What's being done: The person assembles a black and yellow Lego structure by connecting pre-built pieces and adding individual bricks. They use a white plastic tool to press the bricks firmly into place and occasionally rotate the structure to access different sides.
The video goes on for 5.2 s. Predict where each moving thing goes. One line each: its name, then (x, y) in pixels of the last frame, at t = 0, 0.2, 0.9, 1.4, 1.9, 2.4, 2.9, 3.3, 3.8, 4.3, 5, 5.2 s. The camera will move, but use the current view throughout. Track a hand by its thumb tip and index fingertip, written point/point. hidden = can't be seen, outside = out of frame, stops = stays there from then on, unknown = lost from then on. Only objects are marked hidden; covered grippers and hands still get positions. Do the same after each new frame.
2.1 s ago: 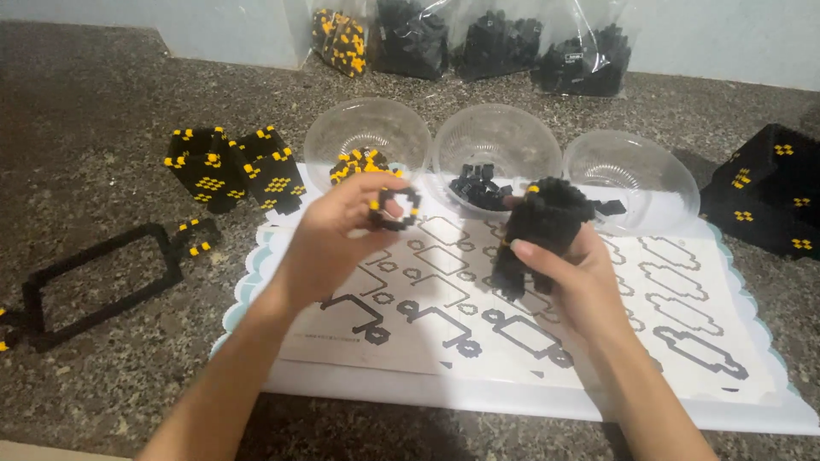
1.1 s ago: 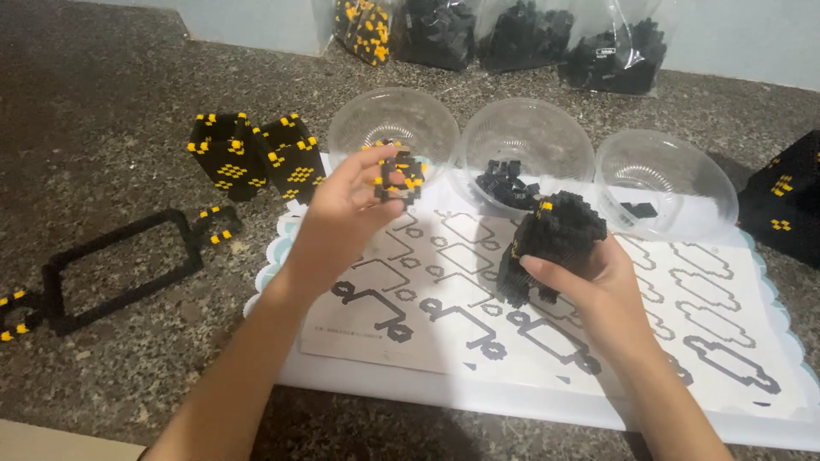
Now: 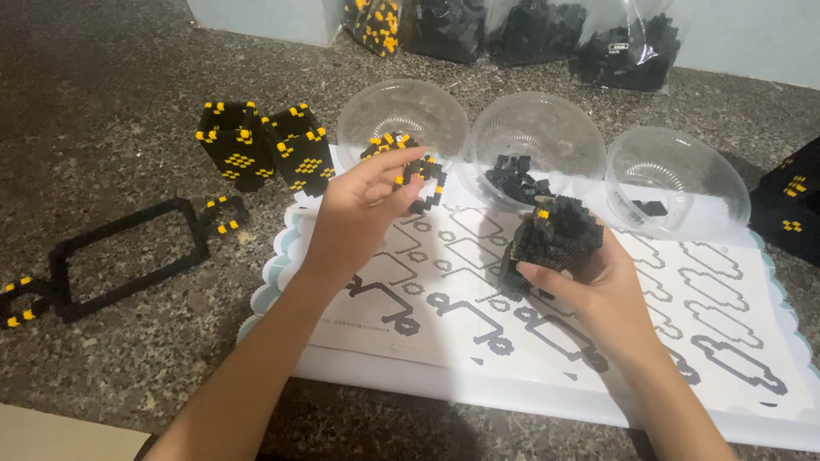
black brick tower with yellow flower marks: (551, 245) (550, 245) (544, 247) (540, 254) (540, 252) (540, 261) (552, 273) (544, 268) (542, 275) (544, 264) (539, 266) (536, 268)
small black and yellow brick ring: (422, 184) (424, 184) (415, 180) (441, 194) (461, 187) (472, 192) (468, 207) (466, 199) (467, 221) (413, 175) (457, 211) (459, 196)
left hand: (417, 182)/(418, 154) (422, 183)/(415, 159) (426, 202)/(413, 146) (451, 216)/(444, 168) (460, 228)/(455, 164) (475, 234)/(453, 193) (462, 219)/(458, 237) (447, 213)/(443, 238) (466, 232)/(453, 208) (421, 186)/(420, 161) (450, 200)/(458, 197) (447, 202)/(456, 174)
right hand: (513, 280)/(535, 228) (510, 278)/(533, 226) (507, 285)/(526, 233) (498, 296)/(518, 227) (500, 295)/(520, 236) (510, 299)/(519, 234) (526, 312)/(514, 241) (509, 296)/(517, 234) (510, 310)/(521, 233) (512, 289)/(528, 234) (508, 293)/(520, 234) (503, 294)/(516, 236)

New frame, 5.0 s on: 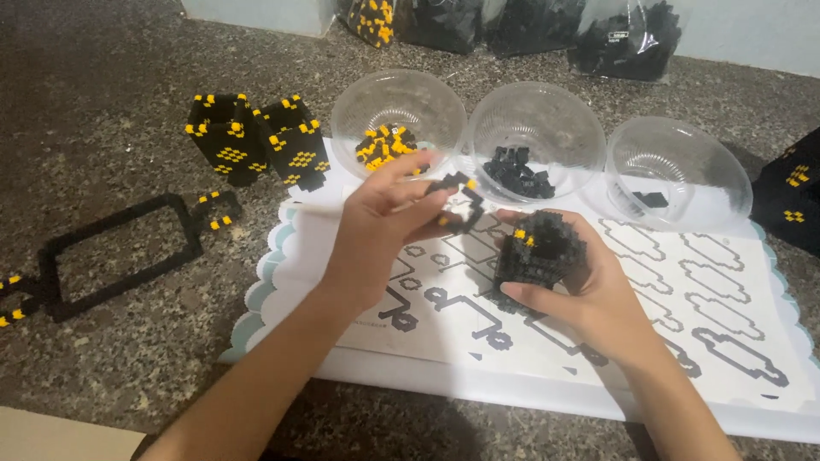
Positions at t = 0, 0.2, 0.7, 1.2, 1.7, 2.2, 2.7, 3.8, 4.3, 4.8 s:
black brick tower with yellow flower marks: (538, 260) (534, 261) (542, 281) (534, 292) (519, 275) (522, 280) (518, 275) (548, 271) (546, 270) (552, 281)
small black and yellow brick ring: (454, 204) (455, 189) (476, 197) (480, 207) (490, 210) (515, 247) (511, 230) (421, 197) (435, 197) (455, 195)
left hand: (446, 192)/(454, 189) (443, 195)/(452, 166) (470, 227)/(475, 181) (481, 235)/(485, 220) (486, 237)/(484, 231) (508, 274)/(515, 247) (500, 260)/(499, 239) (405, 212)/(424, 211) (412, 213)/(428, 212) (447, 215)/(447, 223)
right hand: (506, 288)/(519, 227) (501, 289)/(514, 229) (523, 327)/(516, 243) (515, 342)/(502, 247) (488, 316)/(497, 247) (488, 307)/(490, 247) (489, 302)/(497, 231) (523, 294)/(504, 240) (519, 295)/(500, 238) (535, 320)/(517, 246)

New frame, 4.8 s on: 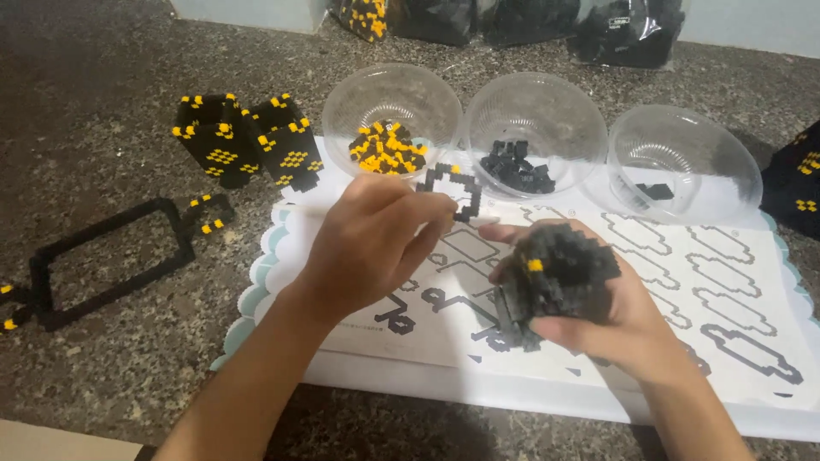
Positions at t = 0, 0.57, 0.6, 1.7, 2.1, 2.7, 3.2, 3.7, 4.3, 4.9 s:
black brick tower with yellow flower marks: (552, 282) (551, 274) (551, 274) (523, 277) (518, 274) (519, 273) (524, 275) (516, 270) (521, 273) (529, 264)
small black and yellow brick ring: (448, 193) (438, 189) (438, 189) (450, 194) (474, 210) (442, 178) (442, 182) (481, 208) (518, 236) (530, 228)
left hand: (441, 214)/(441, 222) (431, 210)/(430, 219) (432, 210)/(431, 218) (441, 219)/(445, 228) (472, 244)/(473, 239) (443, 206)/(413, 209) (439, 208)/(431, 202) (477, 238)/(461, 243) (515, 262)/(495, 264) (510, 248)/(521, 248)
right hand: (535, 324)/(515, 246) (527, 313)/(513, 247) (527, 313)/(513, 246) (547, 294)/(497, 236) (540, 291)/(509, 235) (544, 282)/(499, 231) (545, 280)/(496, 241) (514, 297)/(503, 235) (511, 288)/(492, 225) (497, 294)/(521, 185)

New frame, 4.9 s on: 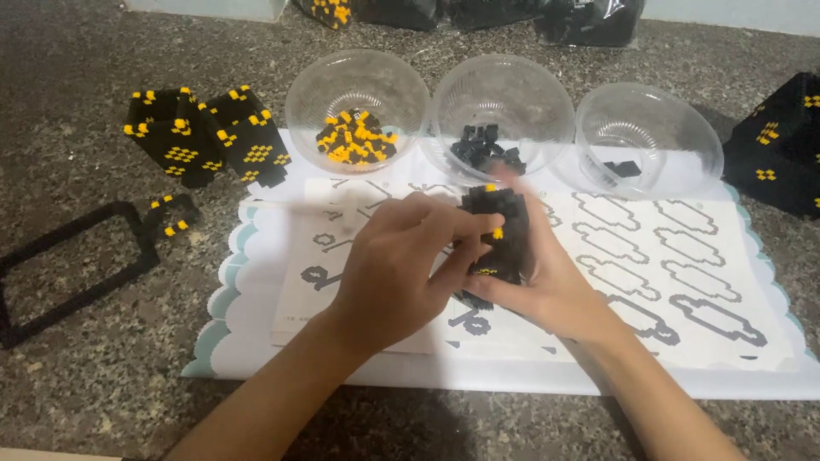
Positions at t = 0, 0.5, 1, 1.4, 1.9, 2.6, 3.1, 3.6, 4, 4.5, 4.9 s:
black brick tower with yellow flower marks: (498, 247) (506, 249) (533, 273) (533, 226) (546, 212) (507, 253) (505, 254) (503, 256) (503, 256) (495, 261) (488, 276)
small black and yellow brick ring: (495, 211) (508, 212) (546, 212) (532, 208) (548, 190) (514, 202) (506, 208) (504, 209) (505, 210) (497, 213) (494, 222)
small white plastic hammer: (318, 207) (318, 207) (318, 207) (343, 210) (332, 198) (486, 190) (477, 204) (477, 205) (477, 206) (449, 187) (471, 224)
left hand: (476, 233)/(487, 232) (483, 242)/(502, 225) (432, 198)/(447, 177) (336, 221)/(338, 192) (332, 202)/(315, 223) (452, 211)/(466, 200) (445, 223)/(458, 217) (447, 225)/(460, 217) (451, 226)/(456, 226) (454, 224)/(436, 215) (468, 238)/(481, 222)
right hand: (468, 280)/(487, 169) (474, 272)/(499, 186) (550, 305)/(520, 199) (484, 255)/(538, 178) (492, 238)/(556, 166) (469, 266)/(496, 184) (462, 272)/(492, 187) (461, 274)/(488, 187) (459, 273)/(493, 184) (457, 272)/(489, 204) (458, 275)/(473, 200)

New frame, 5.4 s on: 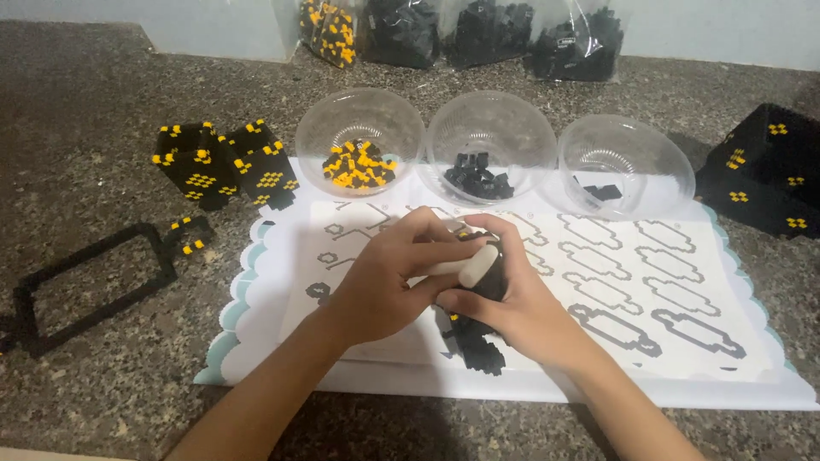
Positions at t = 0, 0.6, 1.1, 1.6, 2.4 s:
black brick tower with yellow flower marks: (474, 307) (475, 316) (474, 309) (489, 265) (492, 263)
small black and yellow brick ring: (478, 241) (477, 242) (473, 241) (485, 215) (487, 212)
small white plastic hammer: (466, 268) (471, 273) (468, 269) (410, 185) (457, 170)
left hand: (457, 272)/(480, 252) (450, 273)/(479, 263) (449, 271)/(475, 262) (401, 220)/(423, 216) (406, 214)/(432, 226)
right hand: (445, 293)/(460, 225) (449, 300)/(461, 228) (444, 302)/(460, 231) (456, 276)/(468, 243) (469, 271)/(458, 245)

